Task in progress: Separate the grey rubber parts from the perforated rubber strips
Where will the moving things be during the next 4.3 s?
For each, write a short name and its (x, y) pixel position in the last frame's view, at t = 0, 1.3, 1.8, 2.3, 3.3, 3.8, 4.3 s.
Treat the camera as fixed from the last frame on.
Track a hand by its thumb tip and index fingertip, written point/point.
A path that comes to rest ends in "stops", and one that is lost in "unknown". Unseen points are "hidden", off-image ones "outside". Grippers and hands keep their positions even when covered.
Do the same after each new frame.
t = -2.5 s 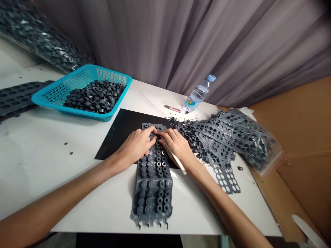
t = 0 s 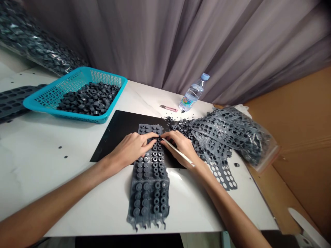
white pen-like tool: (178, 152) (177, 154) (183, 145) (177, 151) (174, 145) (177, 141) (173, 144)
left hand: (155, 142)/(158, 137) (154, 143)/(158, 138) (155, 143)/(158, 140) (152, 134)/(156, 130) (153, 135)/(157, 130) (153, 135)/(156, 128) (152, 135)/(153, 131)
right hand: (162, 142)/(161, 138) (161, 142)/(159, 136) (175, 131)/(174, 124) (162, 142)/(161, 139) (160, 136)/(158, 131) (169, 127)/(167, 123) (157, 137)/(157, 135)

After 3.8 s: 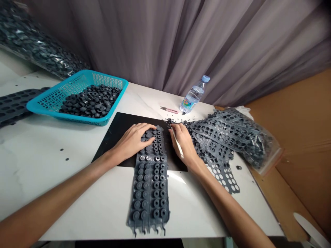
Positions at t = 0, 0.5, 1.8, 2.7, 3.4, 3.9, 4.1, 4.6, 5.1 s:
white pen-like tool: (178, 143) (174, 146) (174, 140) (172, 141) (170, 140) (174, 141) (173, 141) (171, 144) (181, 138)
right hand: (170, 129)/(168, 125) (158, 139)/(158, 137) (158, 132)/(159, 130) (157, 135)/(158, 133) (164, 125)/(163, 121) (158, 135)/(158, 132) (157, 136)/(157, 133) (156, 133)/(152, 127) (167, 130)/(167, 126)

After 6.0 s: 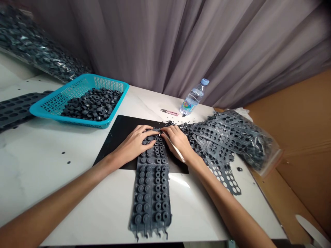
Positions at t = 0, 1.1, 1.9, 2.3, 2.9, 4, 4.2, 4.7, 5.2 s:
white pen-like tool: (175, 147) (179, 146) (178, 155) (177, 155) (175, 156) (178, 156) (177, 157) (175, 157) (175, 152)
left hand: (155, 140)/(159, 132) (153, 142)/(155, 132) (155, 133)/(155, 129) (156, 133)/(155, 128) (156, 134)/(157, 129) (156, 133)/(157, 127) (156, 133)/(157, 128) (156, 133)/(157, 129) (159, 137)/(158, 133)
right hand: (162, 134)/(160, 131) (162, 139)/(162, 136) (160, 142)/(158, 137) (161, 142)/(157, 136) (160, 142)/(155, 133) (161, 142)/(159, 136) (160, 142)/(158, 135) (160, 142)/(157, 132) (169, 132)/(167, 120)

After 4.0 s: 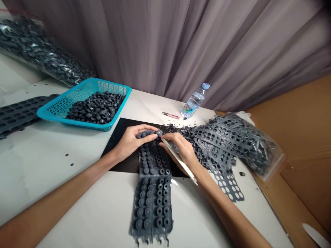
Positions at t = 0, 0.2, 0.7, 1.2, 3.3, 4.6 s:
grey rubber strip with round parts: (154, 181) (154, 181) (154, 182) (155, 183) (147, 171) (149, 170)
white pen-like tool: (179, 160) (178, 160) (177, 160) (176, 156) (202, 195) (178, 144)
left hand: (158, 136)/(159, 131) (158, 136)/(159, 131) (158, 137)/(159, 132) (161, 140)/(160, 136) (146, 128)/(146, 121) (145, 126)/(148, 128)
right hand: (162, 146)/(161, 139) (162, 145)/(160, 139) (162, 146)/(158, 135) (170, 135)/(168, 124) (177, 172)/(178, 178) (165, 133)/(166, 132)

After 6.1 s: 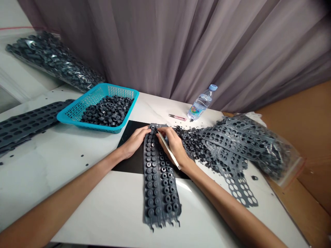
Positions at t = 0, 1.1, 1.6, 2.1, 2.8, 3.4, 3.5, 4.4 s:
white pen-like tool: (169, 151) (173, 153) (171, 153) (172, 154) (170, 153) (186, 144) (190, 142) (171, 157)
right hand: (159, 136)/(157, 131) (161, 139)/(160, 134) (160, 138)/(159, 130) (161, 140)/(159, 135) (160, 138)/(157, 129) (180, 128)/(178, 124) (185, 128)/(183, 127) (159, 142)/(157, 139)

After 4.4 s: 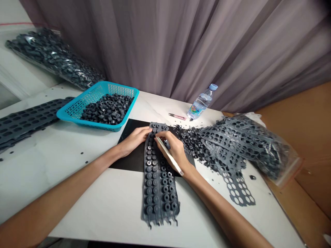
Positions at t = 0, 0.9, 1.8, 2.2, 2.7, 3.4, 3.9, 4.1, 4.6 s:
white pen-like tool: (170, 156) (168, 155) (187, 146) (175, 154) (173, 154) (172, 164) (189, 145) (176, 155) (174, 156)
left hand: (155, 129)/(159, 131) (155, 131)/(161, 131) (155, 131)/(161, 131) (156, 133)/(161, 129) (157, 133)/(162, 130) (156, 132)/(161, 131) (153, 131)/(158, 128) (153, 131)/(156, 129) (156, 136)/(162, 132)
right hand: (158, 141)/(156, 138) (157, 140)/(156, 135) (178, 131)/(178, 125) (160, 141)/(160, 137) (160, 140)/(159, 138) (163, 135)/(160, 127) (184, 130)/(184, 124) (166, 140)/(164, 134) (162, 142)/(159, 139)

